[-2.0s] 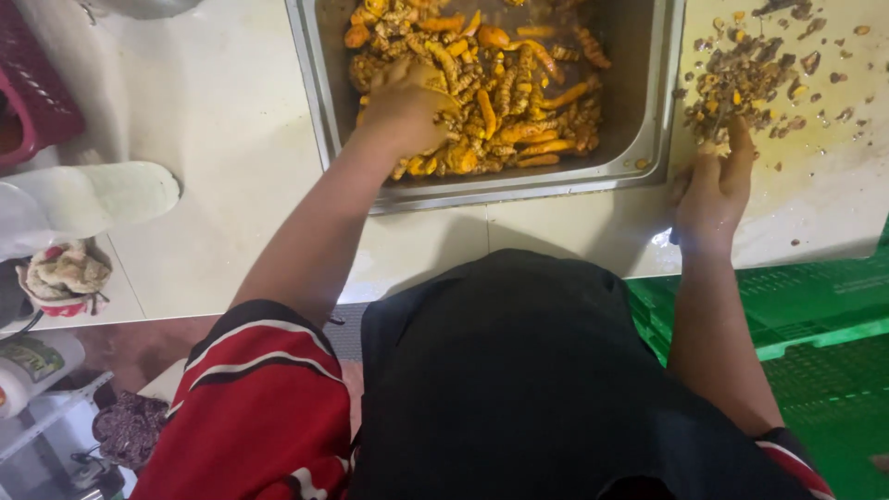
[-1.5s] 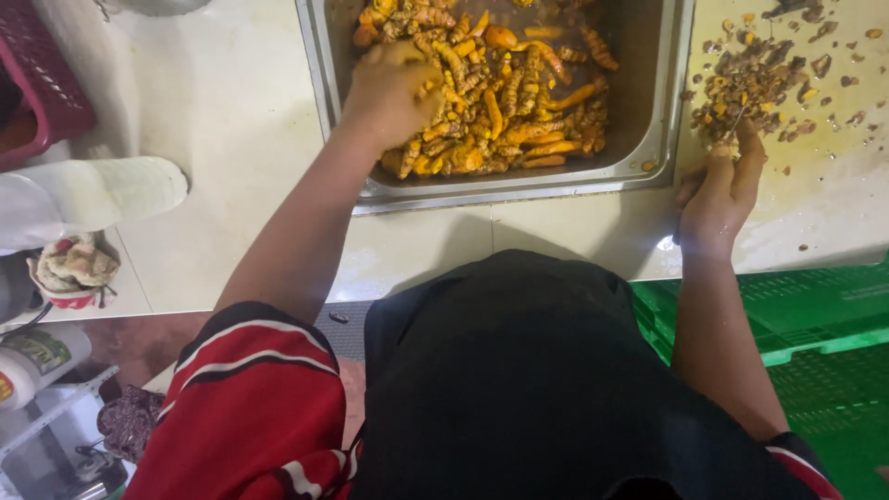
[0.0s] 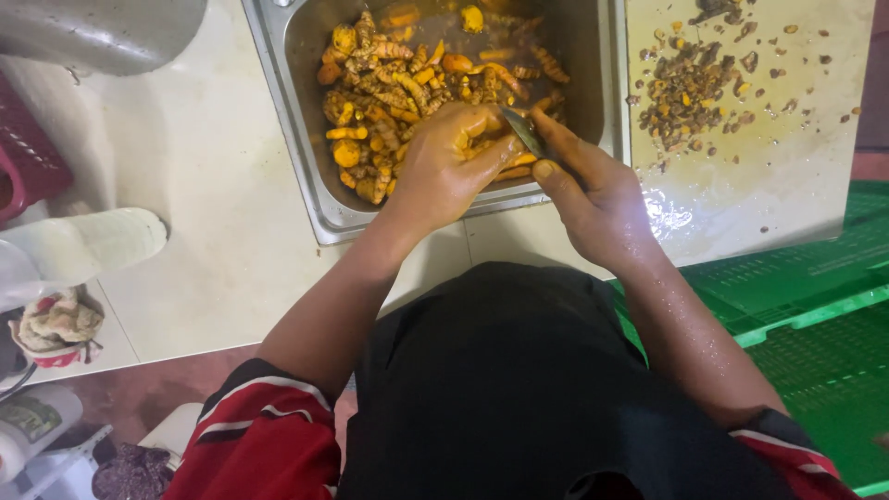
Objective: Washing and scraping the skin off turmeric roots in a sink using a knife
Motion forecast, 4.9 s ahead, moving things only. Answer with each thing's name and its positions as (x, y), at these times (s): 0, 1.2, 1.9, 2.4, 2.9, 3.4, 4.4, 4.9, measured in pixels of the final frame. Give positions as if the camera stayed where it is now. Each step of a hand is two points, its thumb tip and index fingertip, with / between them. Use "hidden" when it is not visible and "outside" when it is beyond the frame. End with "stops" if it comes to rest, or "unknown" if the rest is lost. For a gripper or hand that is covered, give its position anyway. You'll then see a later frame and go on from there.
small dark-handled knife: (533, 144) (638, 161) (689, 172) (704, 162) stops
small turmeric root: (488, 136) (463, 108) hidden hidden hidden hidden hidden hidden
left hand: (522, 143)/(507, 129) (480, 110)/(477, 84) (449, 91)/(428, 30) (499, 122)/(491, 122) (466, 152)/(472, 126) (444, 142)/(462, 128) (465, 133)/(466, 129) (491, 60)/(485, 83)
right hand: (544, 165)/(540, 119) (637, 138)/(656, 76) (705, 159)/(710, 127) (710, 151)/(704, 147) (712, 150)/(702, 145) (709, 147)/(698, 145) (710, 148)/(694, 149) (713, 148)/(692, 137)

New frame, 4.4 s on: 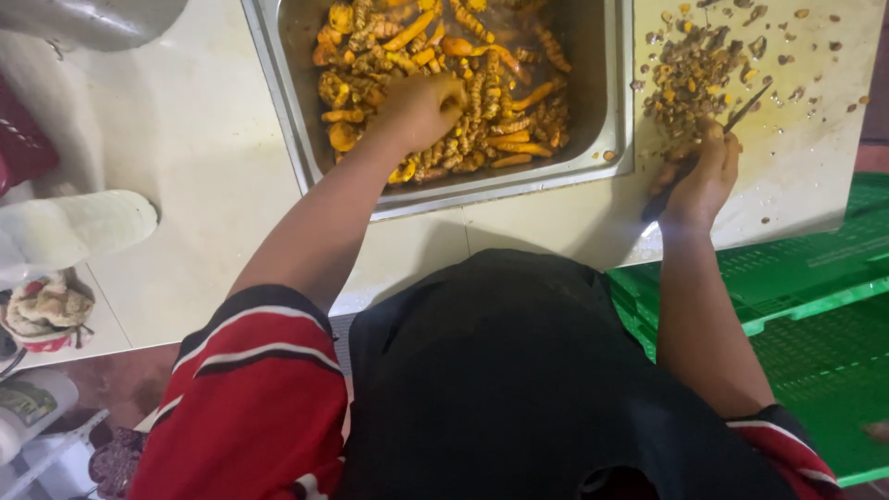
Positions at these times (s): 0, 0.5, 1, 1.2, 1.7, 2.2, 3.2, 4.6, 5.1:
small dark-handled knife: (710, 149) (707, 147) (709, 148) (710, 142) (571, 127) (539, 141) (651, 168) (547, 139) (598, 142)
small turmeric root: hidden hidden (483, 128) (493, 99) (512, 101) (505, 114) hidden hidden hidden
small turmeric root: hidden hidden hidden hidden hidden hidden (423, 135) (530, 111) (494, 96)
left hand: (462, 113)/(463, 109) (491, 35)/(483, 60) (503, 137)/(498, 135) (499, 105)/(493, 75) (532, 129)/(535, 57) (530, 138)/(524, 74) (435, 132)/(428, 126) (531, 116)/(543, 84) (503, 99)/(509, 75)
right hand: (714, 131)/(698, 133) (718, 131)/(696, 119) (717, 130)/(697, 120) (711, 132)/(717, 111) (581, 158)/(592, 90) (548, 159)/(542, 113) (658, 154)/(669, 112) (555, 162)/(559, 102) (600, 138)/(619, 80)

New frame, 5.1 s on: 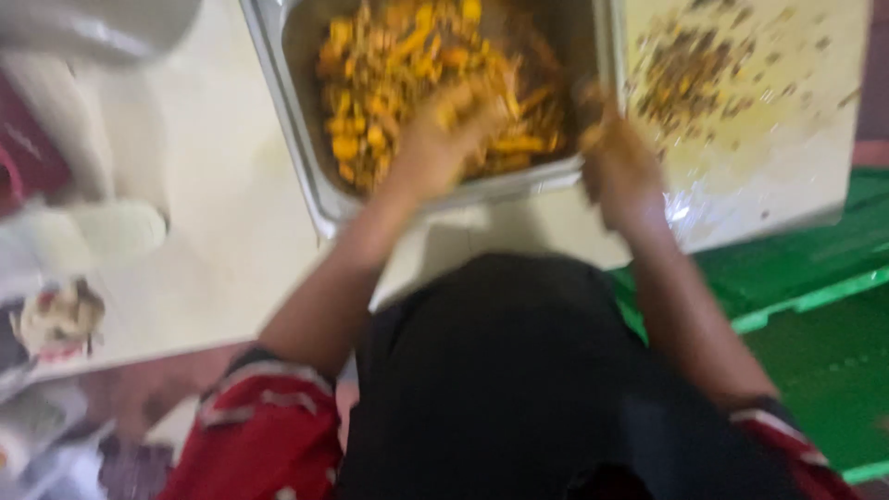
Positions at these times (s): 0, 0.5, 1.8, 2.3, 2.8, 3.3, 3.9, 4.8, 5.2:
small dark-handled knife: (594, 146) (665, 166) (535, 145) (669, 153) (702, 160) (712, 155) (702, 154) (620, 158) (625, 150)
small turmeric root: hidden hidden (515, 120) (426, 65) hidden hidden hidden hidden hidden
left hand: (501, 108)/(507, 85) (459, 180)/(462, 154) (519, 119)/(529, 108) (440, 66)/(447, 69) (529, 164)/(527, 148) (415, 96)/(407, 55) (510, 66)/(515, 70) (416, 68)/(391, 34) (433, 112)/(436, 93)
right hand: (597, 143)/(613, 86) (679, 154)/(702, 118) (541, 162)/(546, 117) (678, 136)/(713, 62) (722, 143)/(726, 118) (731, 141)/(712, 121) (729, 138)/(711, 121) (612, 154)/(619, 113) (617, 151)/(617, 117)

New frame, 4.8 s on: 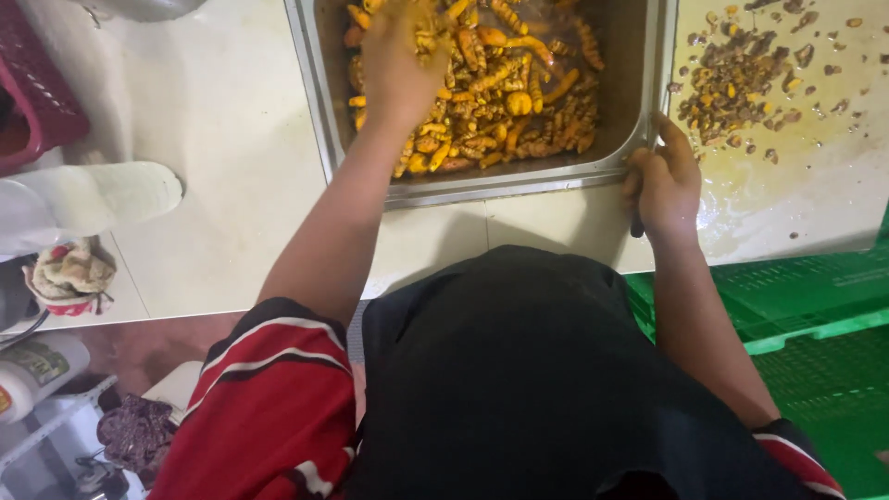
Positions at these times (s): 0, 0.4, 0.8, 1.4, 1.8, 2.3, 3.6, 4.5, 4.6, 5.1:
small dark-handled knife: (650, 161) (656, 153) (606, 140) (568, 135) (569, 133) (650, 154) (671, 153) (688, 148) (689, 152) (691, 156)
small turmeric root: hidden (451, 88) (524, 91) (554, 94) (556, 96) (545, 101) hidden hidden hidden hidden
left hand: (448, 46)/(426, 8) (460, 95)/(465, 75) (519, 89)/(529, 63) (554, 115)/(566, 95) (558, 118)/(570, 93) (538, 115)/(548, 81) outside (535, 130)/(507, 106) (505, 144)/(484, 117) (420, 92)/(402, 61)
right hand: (642, 156)/(654, 114) (648, 153)/(651, 117) (613, 147)/(613, 97) (577, 147)/(570, 91) (577, 150)/(569, 92) (650, 128)/(657, 71) (693, 143)/(682, 132) (694, 134)/(672, 143) (696, 139)/(674, 138) (701, 140)/(682, 129)

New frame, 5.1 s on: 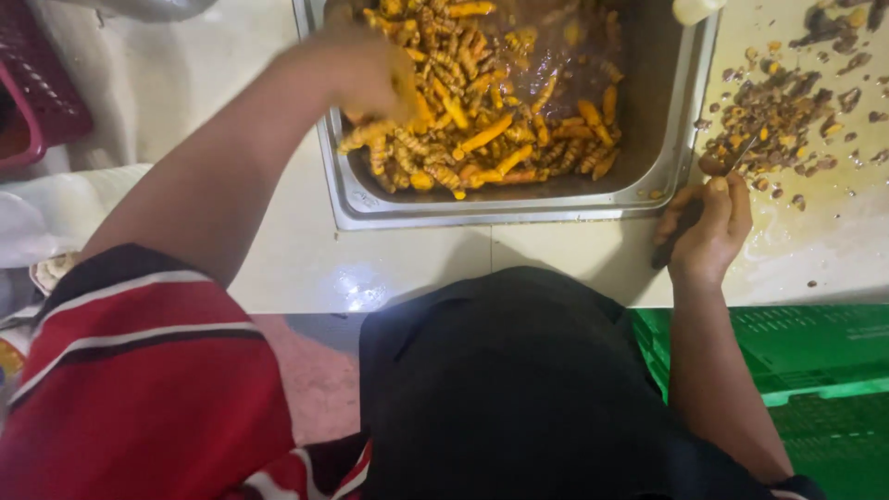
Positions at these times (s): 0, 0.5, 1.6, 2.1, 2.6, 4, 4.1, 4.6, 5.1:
small dark-handled knife: (708, 194) (708, 191) (668, 197) (537, 169) (529, 172) (551, 173) (555, 167) (553, 176) (704, 190)
ridged turmeric root: hidden hidden (429, 65) (501, 122) (516, 127) (532, 127) (535, 126) (540, 134) (529, 130)
left hand: (425, 109)/(410, 71) (425, 38)/(452, 44) (433, 77)/(445, 54) (500, 119)/(507, 96) (509, 123)/(521, 99) (538, 145)/(540, 92) (547, 155)/(547, 101) (556, 161)/(558, 109) (526, 146)/(539, 101)
right hand: (721, 180)/(703, 165) (722, 177)/(701, 161) (692, 182)/(678, 161) (541, 195)/(556, 118) (532, 190)/(537, 133) (560, 187)/(563, 140) (561, 184)/(562, 141) (556, 190)/(563, 140) (704, 171)/(769, 99)

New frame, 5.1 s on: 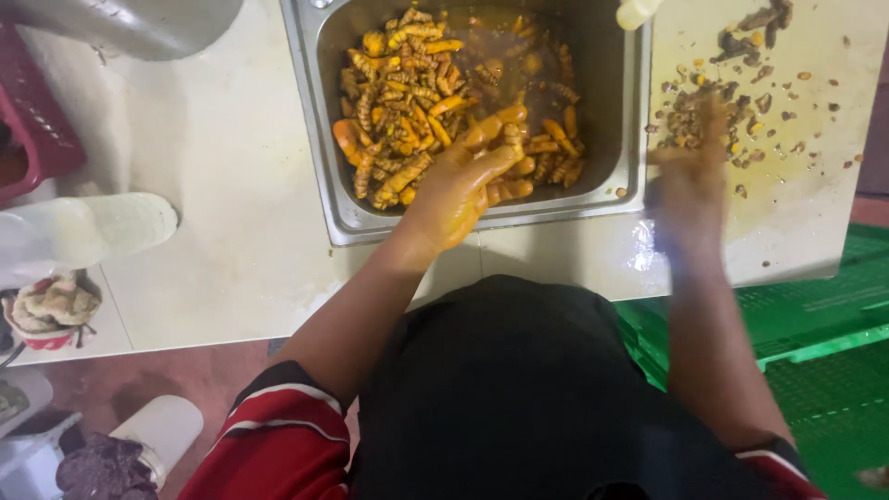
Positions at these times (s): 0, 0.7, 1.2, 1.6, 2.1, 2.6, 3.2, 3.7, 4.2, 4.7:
small dark-handled knife: (667, 181) (540, 172) (540, 168) (687, 174) (653, 197) (622, 189) (609, 186) (542, 167) (735, 155) (640, 185)
ridged turmeric root: (514, 137) (528, 149) (518, 157) (488, 160) hidden hidden hidden hidden hidden hidden
long ridged turmeric root: hidden hidden hidden hidden hidden (423, 99) (460, 64) hidden hidden hidden
left hand: (514, 150)/(520, 114) (538, 164)/(540, 134) (524, 160)/(527, 138) (497, 165)/(509, 155) (377, 122)/(357, 97) (414, 105)/(413, 79) (388, 123)/(391, 108) (525, 151)/(519, 136) (389, 140)/(395, 107) (426, 140)/(424, 98)
right hand: (664, 164)/(706, 102) (544, 185)/(543, 125) (552, 174)/(547, 135) (701, 155)/(727, 101) (669, 182)/(671, 146) (628, 166)/(637, 123) (609, 178)/(608, 144) (532, 174)/(542, 149) (712, 144)/(753, 121) (632, 163)/(645, 126)

